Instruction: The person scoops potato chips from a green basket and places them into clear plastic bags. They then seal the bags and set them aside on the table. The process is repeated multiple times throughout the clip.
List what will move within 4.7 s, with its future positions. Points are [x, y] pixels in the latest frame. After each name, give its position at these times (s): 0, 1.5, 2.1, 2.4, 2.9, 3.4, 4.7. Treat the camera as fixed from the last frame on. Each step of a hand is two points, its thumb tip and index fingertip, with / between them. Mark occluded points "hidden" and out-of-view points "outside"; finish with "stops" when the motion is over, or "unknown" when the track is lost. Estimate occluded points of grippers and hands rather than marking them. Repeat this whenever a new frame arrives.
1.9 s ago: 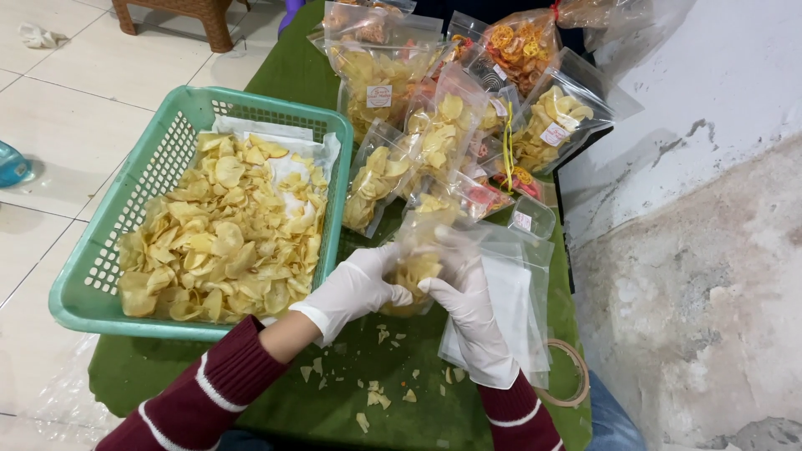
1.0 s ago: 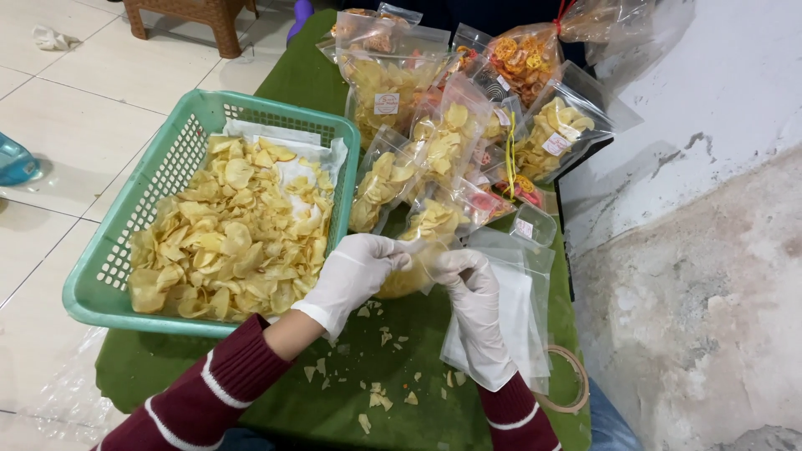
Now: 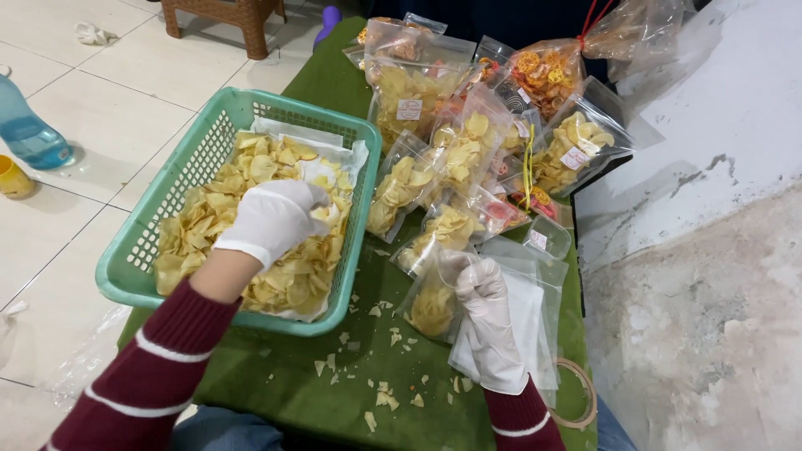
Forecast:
handful of potato chips: hidden [370, 196] [456, 240] [448, 236] [459, 239] hidden hidden
left hand: [325, 229]/[327, 207] [392, 210]/[383, 190] [462, 253]/[471, 245] [457, 254]/[468, 240] [458, 259]/[466, 241] [352, 221]/[357, 206] [271, 219]/[284, 191]
right hand: [452, 276]/[468, 283] [445, 277]/[457, 275] [450, 284]/[462, 283] [449, 276]/[461, 275] [445, 277]/[456, 273] [450, 274]/[457, 268] [450, 274]/[458, 275]

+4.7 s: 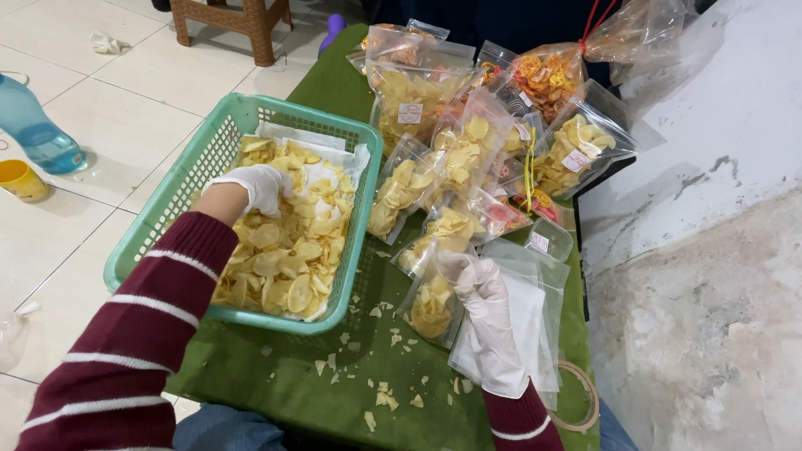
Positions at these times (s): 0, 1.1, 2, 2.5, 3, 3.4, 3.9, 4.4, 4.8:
handful of potato chips: hidden [277, 170] [469, 237] [460, 256] [460, 257] [459, 264] [459, 268] [461, 267] hidden
left hand: [277, 221]/[290, 194] [288, 182]/[281, 167] [481, 245]/[490, 228] [449, 268]/[471, 262] [453, 274]/[469, 262] [462, 279]/[475, 268] [461, 271]/[476, 268] [471, 264]/[491, 252] [488, 256]/[511, 234]

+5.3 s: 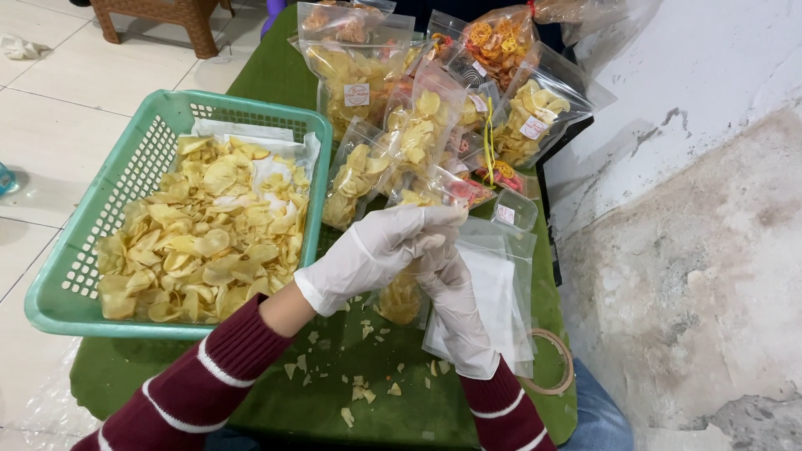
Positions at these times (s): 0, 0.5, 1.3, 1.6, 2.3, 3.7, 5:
clear plastic bag of potato chips: [401, 289] [402, 266] [403, 264] [401, 270] [404, 273] [396, 277] [405, 275]
handful of potato chips: hidden hidden hidden hidden hidden [203, 158] [427, 207]
left hand: [448, 246]/[464, 212] [396, 251]/[392, 250] [391, 244]/[389, 252] [408, 263]/[403, 244] [396, 250]/[396, 245] [193, 188]/[204, 161] [444, 216]/[439, 184]
right hand: [414, 260]/[425, 255] [427, 254]/[433, 251] [432, 249]/[432, 258] [424, 254]/[434, 249] [434, 252]/[440, 252] [438, 256]/[434, 261] [433, 252]/[436, 254]

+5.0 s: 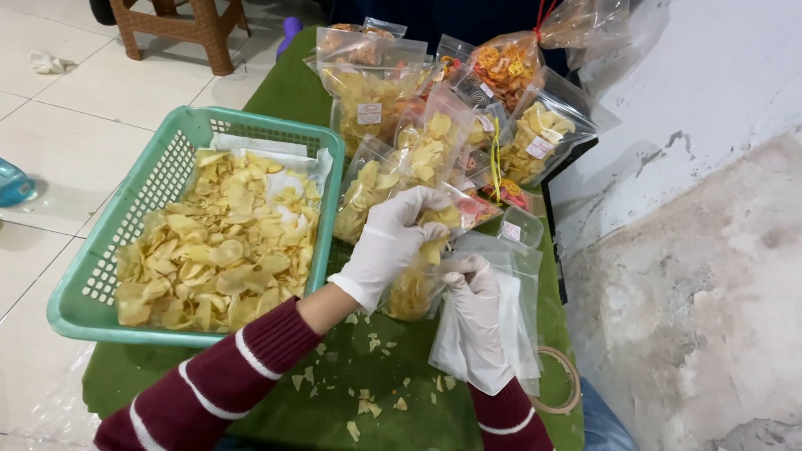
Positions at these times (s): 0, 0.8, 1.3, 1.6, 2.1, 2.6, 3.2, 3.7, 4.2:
clear plastic bag of potato chips: [414, 288] [418, 285] [420, 287] [420, 290] [423, 288] [439, 294] [443, 294] [439, 296] hidden
handful of potato chips: [436, 222] [435, 227] [439, 231] [441, 234] [441, 239] [461, 272] [462, 273] [461, 271] [471, 277]
left hand: [452, 231]/[447, 200] [445, 240]/[443, 214] [451, 236]/[447, 213] [445, 242]/[443, 214] [449, 247]/[444, 219] [464, 260]/[463, 244] [461, 282]/[467, 255] [456, 270]/[458, 253] [463, 276]/[469, 253]
right hand: [441, 266]/[444, 268] [439, 272]/[454, 257] [442, 270]/[448, 270] [437, 280]/[436, 283] [440, 278]/[440, 281] [459, 270]/[460, 281] [460, 266]/[465, 271] [452, 272]/[462, 282] [447, 268]/[455, 282]

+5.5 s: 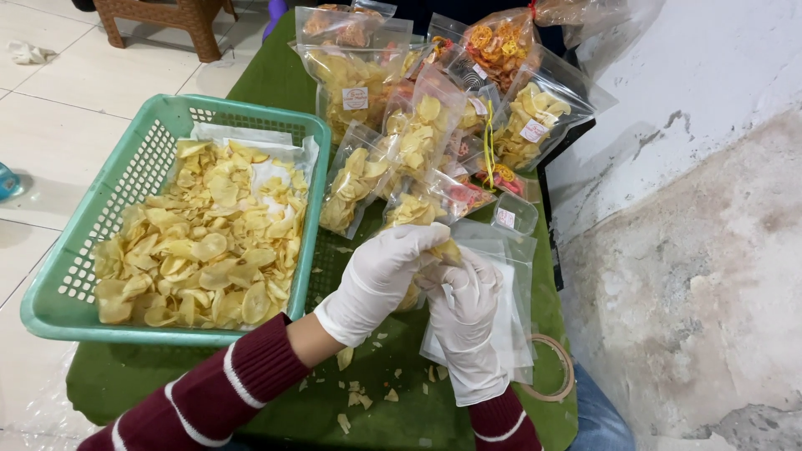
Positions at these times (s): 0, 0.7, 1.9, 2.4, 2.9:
left hand: [438, 257]/[448, 240] [446, 268]/[462, 253] [423, 281]/[432, 257] [408, 271]/[429, 260] [427, 252]/[421, 260]
right hand: [417, 268]/[432, 278] [427, 269]/[443, 276] [435, 272]/[445, 259] [446, 267]/[451, 253] [451, 265]/[458, 256]

